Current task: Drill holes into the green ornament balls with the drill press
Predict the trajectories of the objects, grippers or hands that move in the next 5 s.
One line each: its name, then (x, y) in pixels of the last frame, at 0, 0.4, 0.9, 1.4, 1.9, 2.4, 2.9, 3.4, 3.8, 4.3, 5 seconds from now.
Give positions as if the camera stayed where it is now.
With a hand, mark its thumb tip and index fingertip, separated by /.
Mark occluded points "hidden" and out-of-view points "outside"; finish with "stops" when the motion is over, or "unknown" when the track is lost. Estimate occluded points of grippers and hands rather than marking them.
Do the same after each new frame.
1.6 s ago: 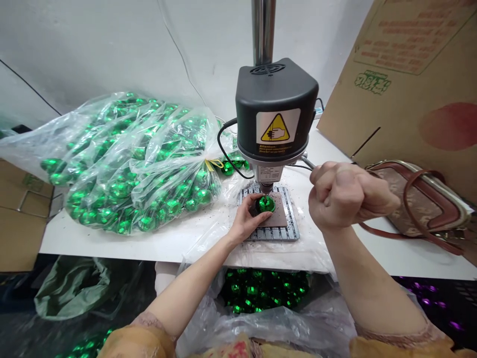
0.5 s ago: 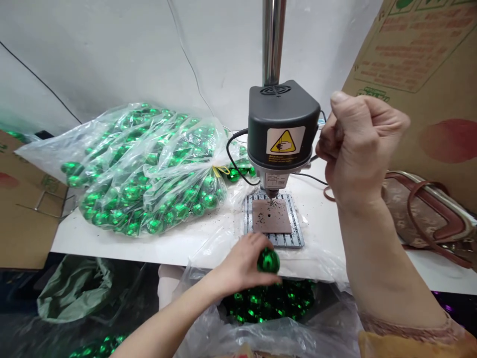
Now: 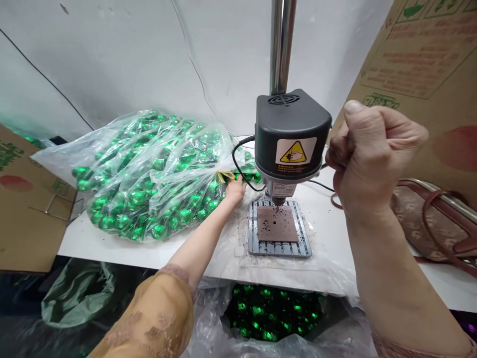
drill press feed lever: (325, 166) (325, 166) (327, 167) (327, 167) (326, 176) (324, 180) (323, 184) (326, 172) (325, 171) (326, 172) (328, 173)
green ornament ball: (238, 179) (245, 202) (267, 213) (277, 218) (276, 217) (276, 218) (276, 218) (273, 302) hidden hidden hidden
green ornament ball: hidden hidden (245, 188) (245, 188) (245, 188) (245, 188) (245, 188) (245, 188) (239, 185) (242, 192) (277, 215)
left hand: (245, 185)/(246, 179) (246, 194)/(246, 191) (272, 219)/(269, 203) (282, 225)/(274, 209) (282, 224)/(274, 208) (283, 225)/(274, 209) (282, 225)/(274, 209) (285, 286)/(274, 264) (245, 183)/(243, 180) (246, 185)/(241, 183) (273, 213)/(266, 204)
right hand: (348, 107)/(349, 150) (351, 105)/(348, 149) (355, 99)/(353, 147) (355, 101)/(353, 146) (359, 149)/(364, 194) (347, 188)/(363, 219) (337, 201)/(355, 229) (354, 127)/(356, 169) (356, 129)/(355, 171) (360, 127)/(354, 171) (365, 130)/(352, 172)

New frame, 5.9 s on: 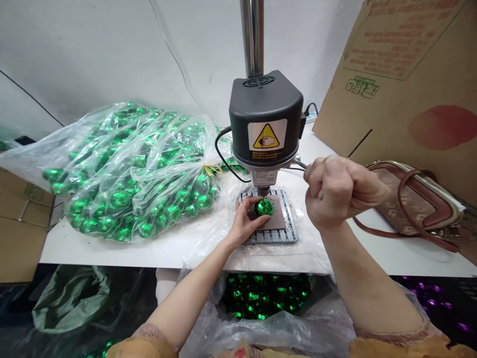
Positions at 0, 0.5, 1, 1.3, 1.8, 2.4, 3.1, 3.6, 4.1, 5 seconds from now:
drill press feed lever: (301, 165) (301, 168) (301, 165) (299, 157) (297, 157) (298, 156) (301, 157) (302, 158) (301, 165) (300, 170)
green ornament ball: (264, 208) (262, 207) (262, 209) (259, 271) hidden hidden hidden hidden hidden hidden
green ornament ball: hidden hidden hidden hidden (235, 175) (232, 184) (257, 206) (263, 208) stops
left hand: (269, 216)/(262, 201) (269, 216)/(262, 201) (269, 215)/(262, 200) (276, 279)/(265, 255) (238, 184)/(244, 180) (235, 173)/(236, 176) (263, 211)/(259, 194) (272, 216)/(262, 199) stops
right hand: (326, 163)/(335, 196) (317, 183)/(338, 209) (324, 159)/(333, 195) (324, 106)/(328, 151) (327, 108)/(326, 154) (327, 112)/(326, 157) (331, 111)/(333, 158) (329, 115)/(331, 162) (326, 165)/(335, 197) (313, 188)/(328, 213)

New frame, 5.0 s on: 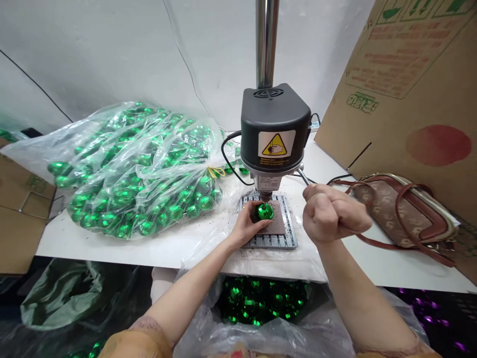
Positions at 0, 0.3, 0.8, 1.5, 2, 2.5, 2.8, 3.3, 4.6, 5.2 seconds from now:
drill press feed lever: (303, 177) (304, 164) (302, 164) (303, 164) (305, 165) (306, 165) (307, 166) (304, 173) (304, 167) (302, 164)
green ornament ball: (265, 212) (260, 232) hidden hidden hidden hidden hidden hidden hidden hidden
green ornament ball: hidden hidden hidden (231, 190) (253, 204) (262, 211) (265, 212) (265, 213) (261, 220) hidden
left hand: (272, 220)/(262, 204) (273, 239)/(261, 223) (237, 189)/(239, 186) (231, 181)/(232, 183) (257, 207)/(251, 194) (269, 217)/(261, 202) (270, 221)/(263, 203) (270, 220)/(263, 203) (270, 228)/(261, 214) (235, 177)/(238, 175)
right hand: (315, 194)/(329, 219) (324, 116)/(329, 155) (331, 117)/(330, 159) (331, 118)/(328, 159) (334, 116)/(332, 159) (341, 119)/(328, 156) (337, 125)/(333, 166) (330, 173)/(336, 204) (326, 126)/(332, 167) (329, 125)/(331, 166)

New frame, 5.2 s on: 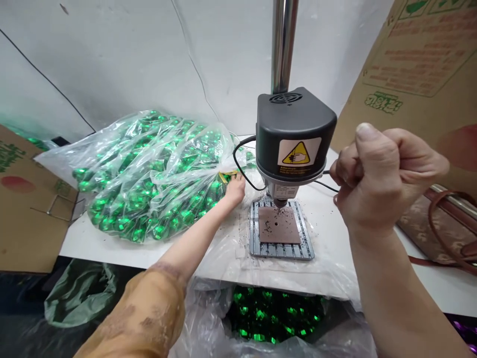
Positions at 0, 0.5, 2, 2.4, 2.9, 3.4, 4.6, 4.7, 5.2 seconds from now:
drill press feed lever: (326, 172) (327, 170) (332, 175) (330, 179) (329, 184) (329, 176) stops
green ornament ball: hidden (244, 185) (278, 219) (279, 219) (278, 219) (273, 222) hidden hidden hidden
green ornament ball: hidden hidden (240, 182) (240, 182) (240, 182) (240, 182) (258, 211) (267, 220) (287, 223)
left hand: (246, 182)/(249, 180) (246, 184)/(246, 182) (286, 228)/(277, 209) (286, 228)/(276, 209) (286, 229)/(276, 211) (284, 230)/(271, 215) (255, 212)/(252, 195) (262, 219)/(255, 201) (283, 226)/(277, 208)
right hand: (359, 131)/(362, 175) (362, 131)/(368, 178) (368, 134)/(369, 178) (361, 179)/(368, 215) (344, 201)/(361, 229) (361, 143)/(367, 189) (367, 138)/(373, 183) (367, 137)/(372, 182) (371, 143)/(373, 184)

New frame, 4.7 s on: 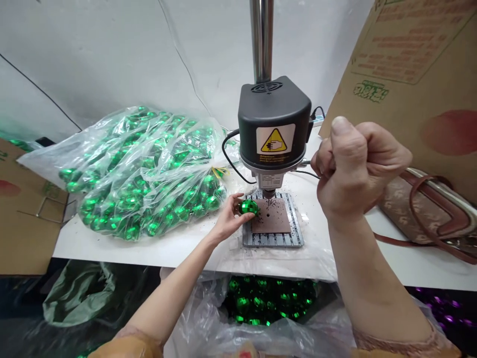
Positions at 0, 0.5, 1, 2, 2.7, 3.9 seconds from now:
green ornament ball: (249, 209) (269, 211) (272, 213) (269, 209) (267, 211) hidden
left hand: (253, 211)/(246, 194) (273, 217)/(267, 200) (275, 220)/(268, 201) (275, 219)/(267, 203) (276, 218)/(267, 202) (235, 175)/(233, 172)
right hand: (338, 123)/(345, 167) (341, 129)/(347, 169) (337, 128)/(345, 172) (331, 173)/(345, 204) (323, 174)/(338, 205) (335, 125)/(336, 168)

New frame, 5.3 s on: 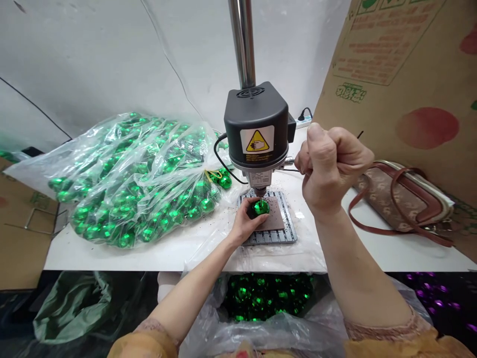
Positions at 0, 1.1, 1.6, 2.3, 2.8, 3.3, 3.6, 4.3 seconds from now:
green ornament ball: (261, 209) (263, 209) (263, 209) (258, 290) hidden hidden hidden hidden
green ornament ball: (225, 182) (225, 182) (225, 182) (225, 182) (222, 178) (248, 203) (255, 207) (261, 208)
left hand: (269, 214)/(260, 200) (269, 216)/(260, 201) (269, 216)/(260, 202) (270, 310)/(262, 279) (234, 186)/(235, 180) (251, 203)/(244, 197) (260, 213)/(253, 200) (269, 216)/(260, 201)
right hand: (312, 128)/(318, 168) (309, 171)/(322, 198) (301, 190)/(319, 210) (307, 121)/(318, 160) (308, 121)/(316, 161) (311, 121)/(319, 160) (315, 122)/(319, 161) (311, 139)/(324, 174)

